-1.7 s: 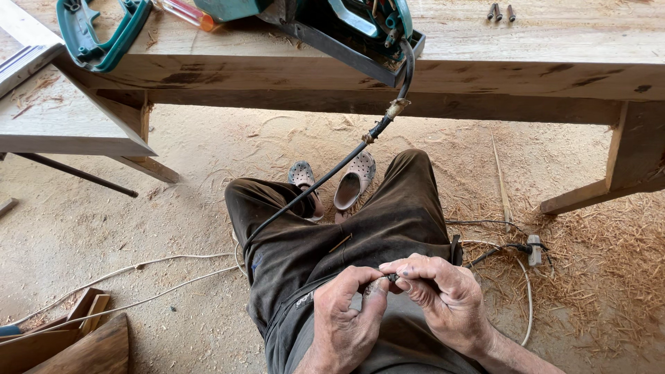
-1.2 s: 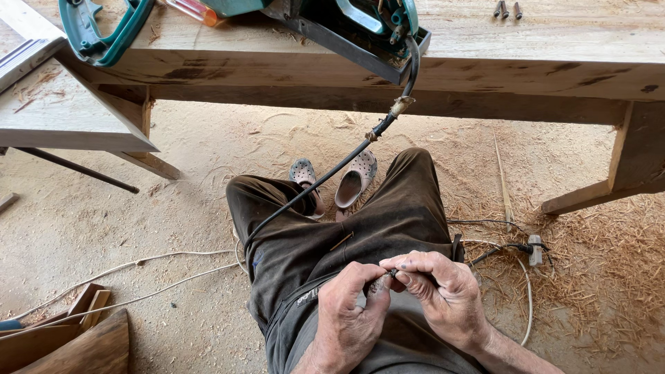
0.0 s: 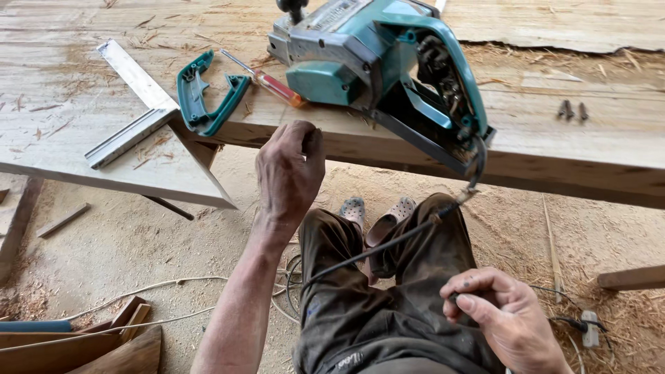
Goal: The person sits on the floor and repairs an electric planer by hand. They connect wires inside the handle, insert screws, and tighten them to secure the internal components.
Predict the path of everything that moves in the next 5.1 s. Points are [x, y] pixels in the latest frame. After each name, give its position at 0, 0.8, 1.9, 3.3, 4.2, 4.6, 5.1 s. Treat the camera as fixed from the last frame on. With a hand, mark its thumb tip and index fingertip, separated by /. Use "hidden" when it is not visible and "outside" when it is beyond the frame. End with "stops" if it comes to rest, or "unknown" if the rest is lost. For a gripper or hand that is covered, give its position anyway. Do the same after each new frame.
small black switch part: [454, 298] [514, 222] hidden [447, 127] [457, 140] [458, 143] [462, 151]
left hand: [318, 132]/[313, 134] [284, 117]/[283, 107] [440, 162]/[440, 156] [439, 141]/[441, 135] [439, 154]/[454, 143] [448, 157]/[457, 147] [448, 157]/[460, 158]
right hand: [466, 301]/[462, 292] [527, 228]/[528, 215] [447, 176]/[458, 140] [456, 129]/[469, 104] [456, 145]/[472, 122] [459, 148]/[470, 125] [456, 158]/[468, 133]

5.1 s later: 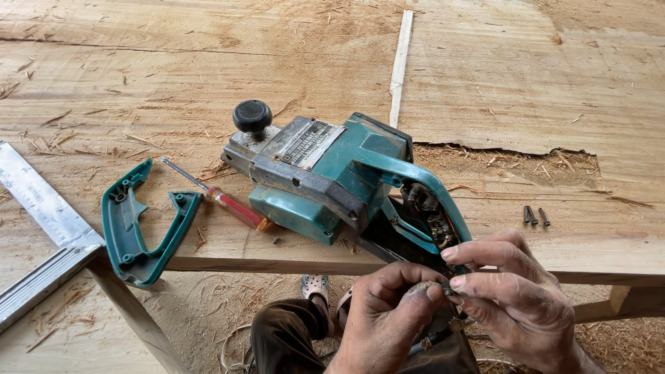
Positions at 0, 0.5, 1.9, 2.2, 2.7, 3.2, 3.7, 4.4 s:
small black switch part: [450, 290] [449, 269] [417, 240] [414, 236] [425, 244] hidden hidden hidden
left hand: [433, 289]/[443, 286] [437, 273]/[434, 265] [410, 248]/[403, 239] [410, 246]/[402, 235] [419, 257]/[410, 243] [413, 258]/[402, 245] [402, 253]/[396, 246] [400, 262]/[393, 250]
right hand: [447, 302]/[460, 285] [453, 281]/[462, 267] [471, 233]/[467, 202] [470, 206]/[438, 190] [466, 208]/[432, 191] [467, 210]/[428, 197] [484, 205]/[434, 203] [505, 201]/[461, 191]

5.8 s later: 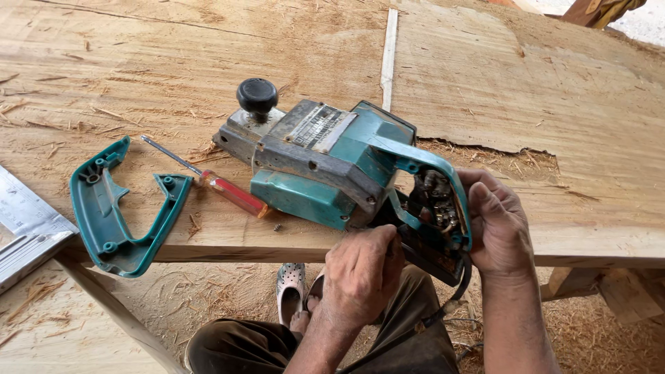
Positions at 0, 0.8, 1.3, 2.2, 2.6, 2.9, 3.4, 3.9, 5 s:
left hand: [398, 241]/[394, 232] [401, 237]/[396, 227] [420, 230]/[422, 209] [421, 224]/[421, 200] [418, 228]/[422, 199] [422, 224]/[420, 199] [425, 239]/[430, 201] [415, 250]/[429, 204] [423, 286]/[408, 232]
right hand: [482, 188]/[451, 176] [488, 205]/[451, 187] [443, 231]/[438, 194] [436, 229]/[436, 199] [440, 221]/[436, 202] [438, 217]/[434, 203] [444, 217]/[437, 202] [447, 231]/[442, 203] [454, 221]/[449, 202]

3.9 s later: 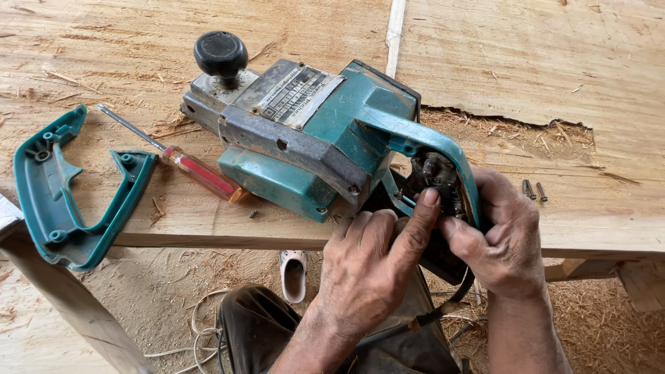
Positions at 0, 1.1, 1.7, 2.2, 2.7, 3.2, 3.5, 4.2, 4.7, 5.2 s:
left hand: [411, 241]/[429, 190] [417, 286]/[400, 227] [411, 324]/[386, 256] [378, 270]/[370, 224] [379, 266]/[376, 236] [365, 266]/[362, 231] [376, 263]/[375, 227] [391, 272]/[382, 234] [391, 272]/[388, 232] [395, 274]/[392, 236]
right hand: [451, 221]/[447, 187] [459, 211]/[455, 187] [455, 237]/[444, 193] [459, 232]/[450, 188] [454, 211]/[434, 187] [489, 275]/[500, 197] [492, 283]/[496, 207] [481, 282]/[486, 202] [468, 276]/[472, 198] [467, 259]/[469, 205]

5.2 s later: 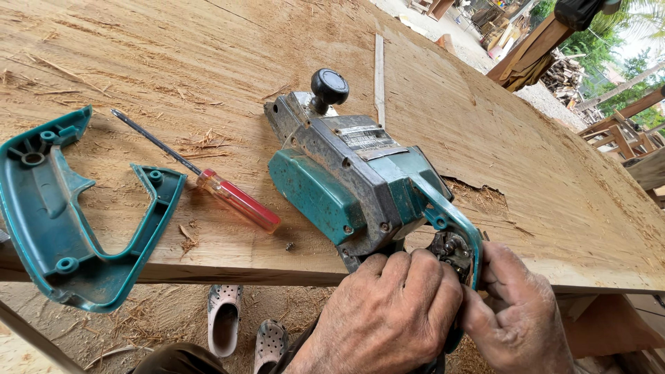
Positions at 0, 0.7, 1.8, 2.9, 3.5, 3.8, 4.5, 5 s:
left hand: [437, 305]/[435, 273] [429, 313]/[441, 269] [428, 309]/[439, 273] [415, 311]/[427, 268] [429, 329]/[443, 279] [431, 324]/[441, 276] [421, 319]/[437, 269] [441, 290]/[430, 255]
right hand: [466, 293]/[463, 250] [457, 289]/[458, 249] [464, 289]/[461, 249] [468, 282]/[462, 255] [493, 282]/[475, 246] [496, 282]/[482, 249] [483, 283]/[473, 260] [475, 281]/[465, 254]

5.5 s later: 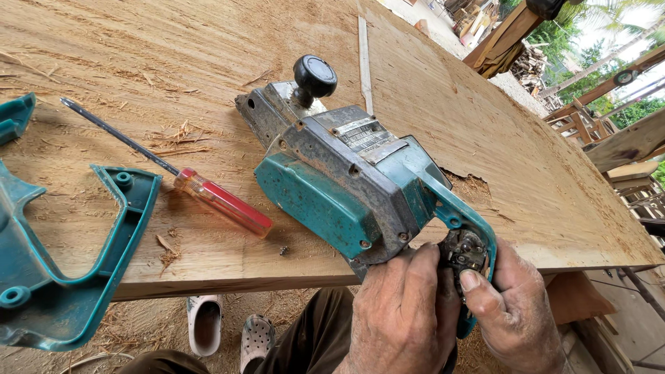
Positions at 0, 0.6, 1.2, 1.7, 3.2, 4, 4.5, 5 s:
left hand: [448, 278]/[433, 248] [437, 282]/[433, 247] [431, 280]/[433, 250] [438, 295]/[442, 265] [441, 345]/[447, 292] [454, 301]/[452, 268] [446, 299]/[450, 269] [439, 294]/[448, 261]
right hand: [471, 274]/[462, 245] [466, 273]/[464, 248] [467, 274]/[464, 246] [467, 275]/[459, 241] [491, 274]/[482, 237] [481, 275]/[463, 228] [477, 287]/[460, 226] [461, 280]/[459, 241]

